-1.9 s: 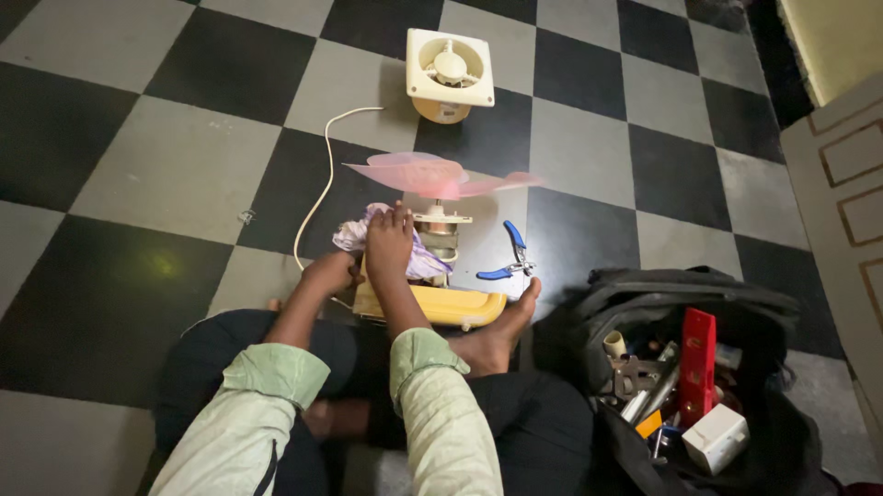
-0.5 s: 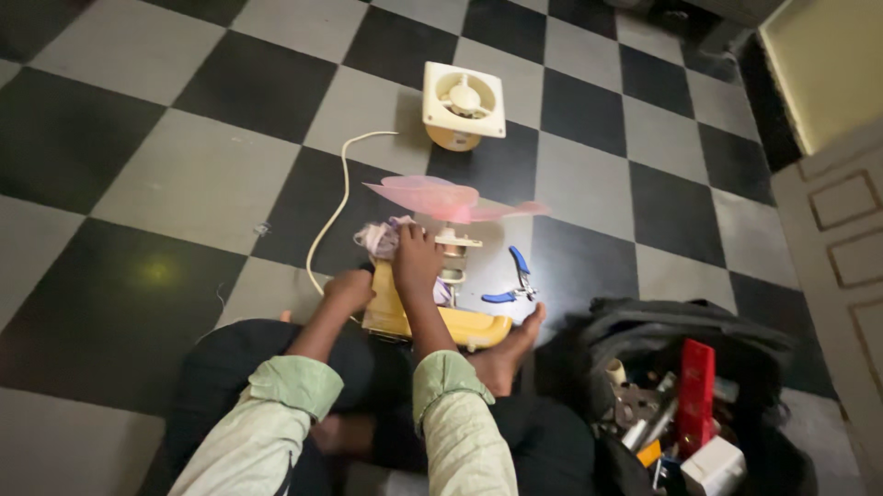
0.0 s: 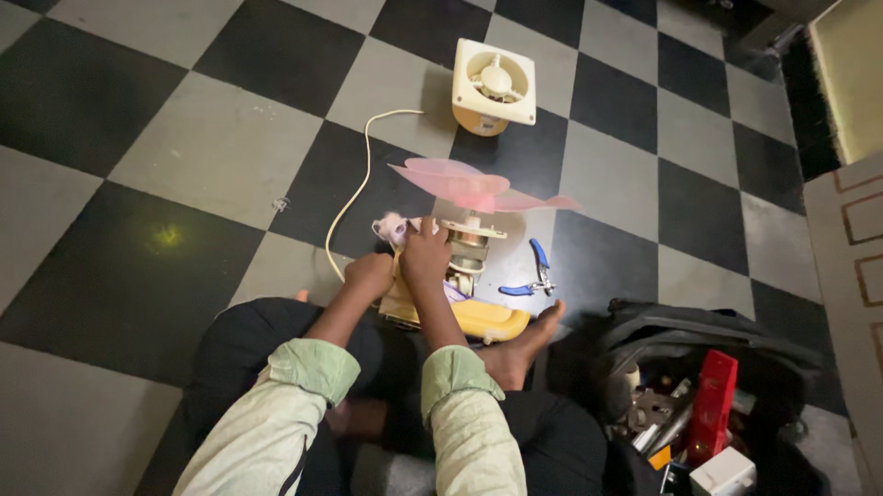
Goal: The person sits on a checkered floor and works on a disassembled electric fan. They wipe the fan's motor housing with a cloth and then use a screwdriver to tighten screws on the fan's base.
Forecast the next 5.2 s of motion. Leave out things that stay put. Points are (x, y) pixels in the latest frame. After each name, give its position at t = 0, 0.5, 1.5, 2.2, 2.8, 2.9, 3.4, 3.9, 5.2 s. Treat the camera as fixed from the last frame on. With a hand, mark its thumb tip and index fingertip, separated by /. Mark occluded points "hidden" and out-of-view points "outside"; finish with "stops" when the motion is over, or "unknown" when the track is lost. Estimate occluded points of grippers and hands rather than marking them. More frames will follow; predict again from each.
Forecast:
purple and white cloth: (400, 234) (404, 253) (434, 297) (401, 252) (417, 263) (421, 268) (399, 270) (396, 259) (400, 221)
left hand: (386, 275)/(385, 275) (385, 276)/(384, 269) (386, 268)/(383, 267) (382, 277)/(382, 272) (384, 274)/(377, 268) (380, 275)/(377, 272) (381, 271)/(372, 267) (377, 260)/(367, 213) (380, 296)/(370, 271)
right hand: (412, 242)/(409, 231) (422, 272)/(404, 250) (402, 286)/(407, 271) (409, 259)/(406, 242) (404, 264)/(405, 244) (409, 266)/(407, 241) (409, 292)/(406, 271) (383, 284)/(394, 262) (400, 240)/(410, 207)

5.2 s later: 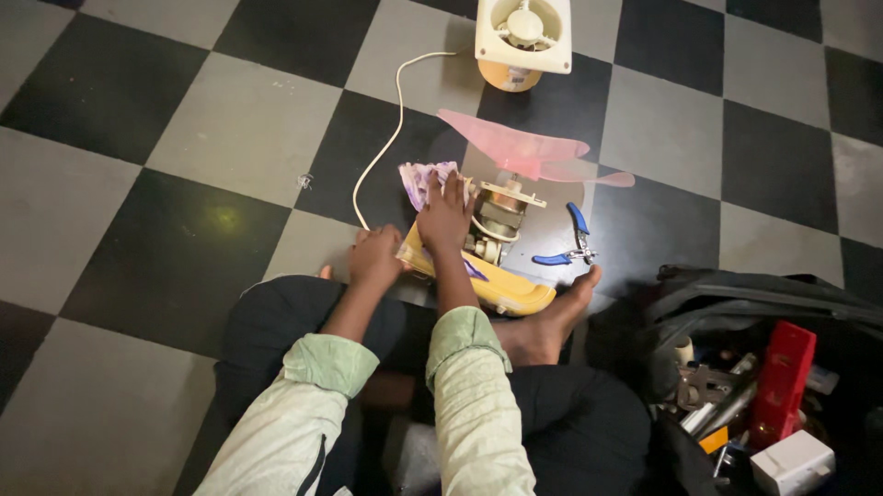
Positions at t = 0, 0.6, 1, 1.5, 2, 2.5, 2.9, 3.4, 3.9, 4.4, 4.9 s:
purple and white cloth: (425, 186) (422, 196) (420, 214) (411, 226) (432, 249) (471, 268) (507, 282) (504, 280) (513, 288) (490, 284) (414, 235)
left hand: (408, 265)/(396, 240) (400, 248)/(398, 241) (402, 248)/(400, 237) (396, 246)/(399, 246) (399, 248)/(397, 249) (405, 247)/(398, 247) (401, 248)/(399, 250) (408, 253)/(409, 226) (405, 252)/(406, 232) (406, 251)/(405, 235) (396, 240)/(399, 232)
right hand: (426, 206)/(435, 171) (424, 217)/(425, 188) (421, 242)/(418, 208) (411, 252)/(412, 235) (449, 271)/(435, 248) (495, 283)/(490, 266) (529, 287)/(524, 284) (521, 292)/(520, 277) (539, 291)/(533, 282) (503, 286)/(503, 281) (412, 226)/(414, 224)

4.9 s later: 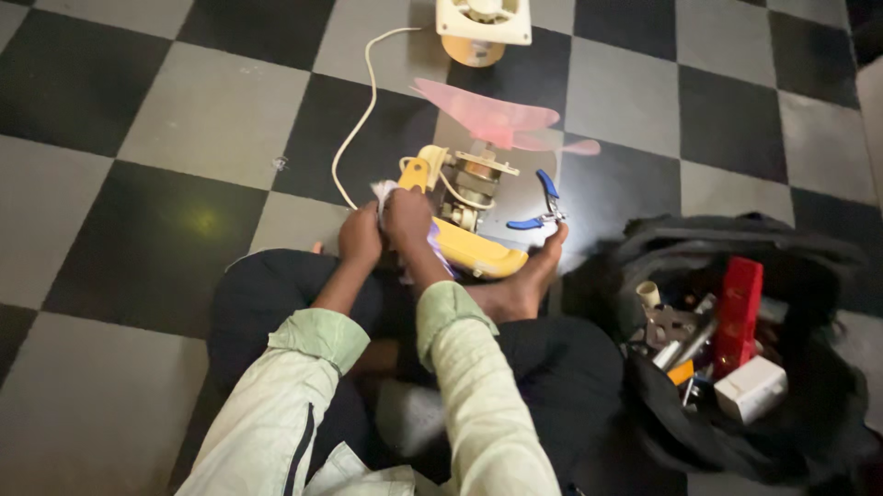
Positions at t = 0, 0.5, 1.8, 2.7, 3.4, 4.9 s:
yellow fan with pink blades: (465, 200) (463, 200) (458, 198) (460, 198) (464, 197) (494, 209)
purple and white cloth: (393, 209) (371, 213) (396, 223) (444, 261) (526, 249) (560, 267)
left hand: (376, 214)/(379, 207) (373, 215)/(369, 218) (346, 196)/(362, 217) (377, 213)/(372, 219) (387, 215)/(378, 214) (445, 227)/(408, 176)
right hand: (390, 200)/(393, 199) (380, 216)/(374, 209) (405, 250)/(392, 223) (470, 295)/(448, 268) (557, 282)/(545, 248) (534, 287)/(553, 257)

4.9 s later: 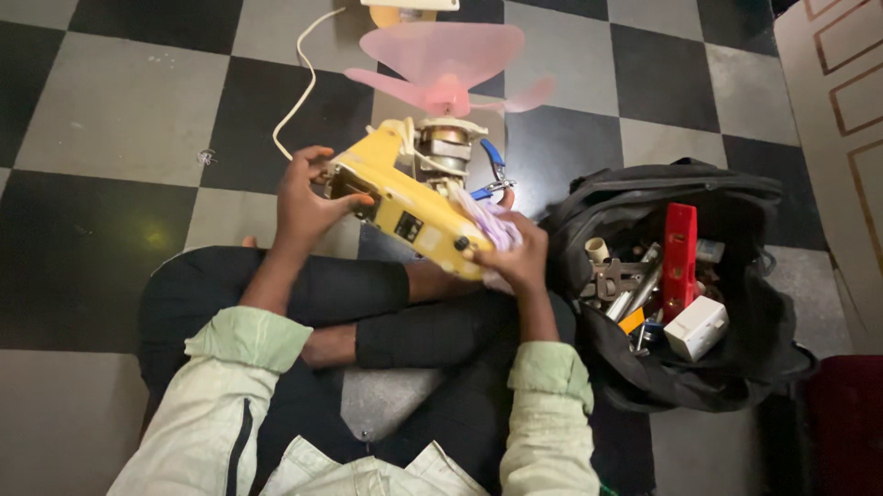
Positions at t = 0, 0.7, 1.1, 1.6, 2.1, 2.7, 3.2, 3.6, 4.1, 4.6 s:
yellow fan with pink blades: (421, 179) (415, 244) (422, 242) (424, 235) (434, 238) (435, 240) (434, 231) (437, 218) (432, 237) (433, 231)
purple and white cloth: (494, 231) (450, 383) (484, 412) (439, 289) (429, 345) (426, 332) (428, 308) (431, 292) (469, 305) (441, 312)
left hand: (371, 203)/(326, 153) (414, 222)/(406, 180) (405, 226)/(376, 199) (413, 228)/(404, 214) (412, 223)/(410, 213) (412, 230)/(410, 217) (409, 227)/(410, 215) (394, 217)/(413, 215) stops
right hand: (470, 254)/(488, 222) (419, 384)/(435, 364) (517, 418)/(532, 394) (456, 305)/(462, 264) (408, 377)/(390, 338) (428, 353)/(416, 315) (426, 338)/(420, 293) (402, 300)/(405, 251) (457, 349)/(471, 300) (423, 329)/(421, 296)

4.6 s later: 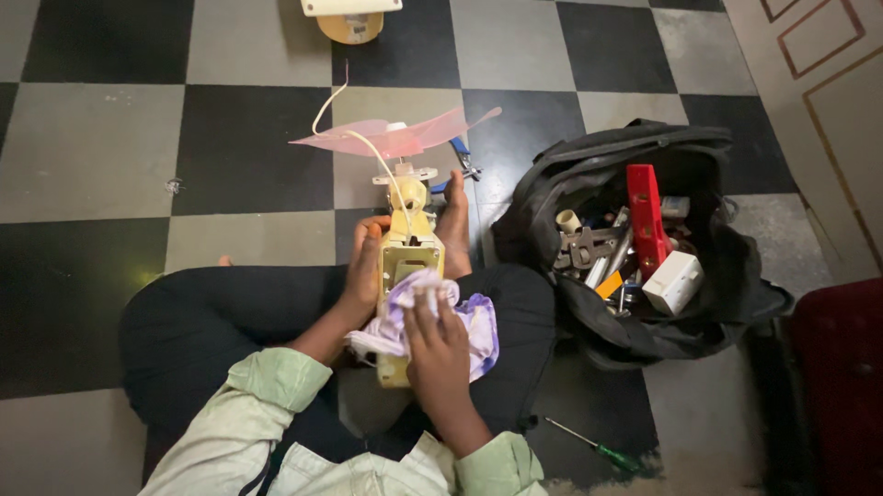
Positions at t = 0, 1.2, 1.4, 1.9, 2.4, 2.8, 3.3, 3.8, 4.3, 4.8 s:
yellow fan with pink blades: (411, 241) (409, 253) stops
purple and white cloth: (430, 320) (450, 376) (460, 364) (419, 400) (434, 393) (420, 382) (430, 369) (596, 373) (492, 316) (492, 316)
right hand: (416, 339)/(408, 307) (453, 437)/(426, 429) (476, 415)/(448, 375) (412, 458)/(393, 425) (433, 445)/(423, 400) (423, 424)/(406, 391) (436, 419)/(448, 373) (586, 393)/(619, 398) (420, 406)/(429, 381) (421, 393)/(433, 381)

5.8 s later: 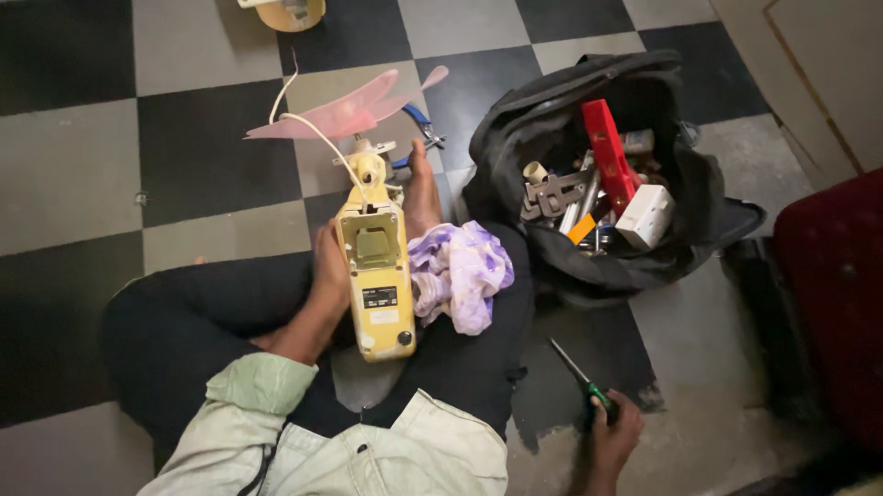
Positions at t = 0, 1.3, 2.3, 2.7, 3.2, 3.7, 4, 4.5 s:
green-handled screwdriver: (586, 383) (442, 278) (442, 273) (419, 242) (396, 227) (456, 242) (437, 246) (446, 247)
left hand: (335, 218)/(357, 220) (351, 232)/(375, 220) (353, 233)/(375, 220) (360, 235)/(374, 230) (366, 240)/(374, 237) (380, 243)/(377, 243) (384, 246)/(375, 243) (400, 258)/(374, 233)
right hand: (599, 399)/(613, 394) (461, 313)/(460, 296) (464, 304)/(464, 285) (469, 285)/(449, 244) (442, 244)/(444, 225) (475, 254)/(506, 258) (465, 264)/(465, 261) (485, 268)/(470, 244)

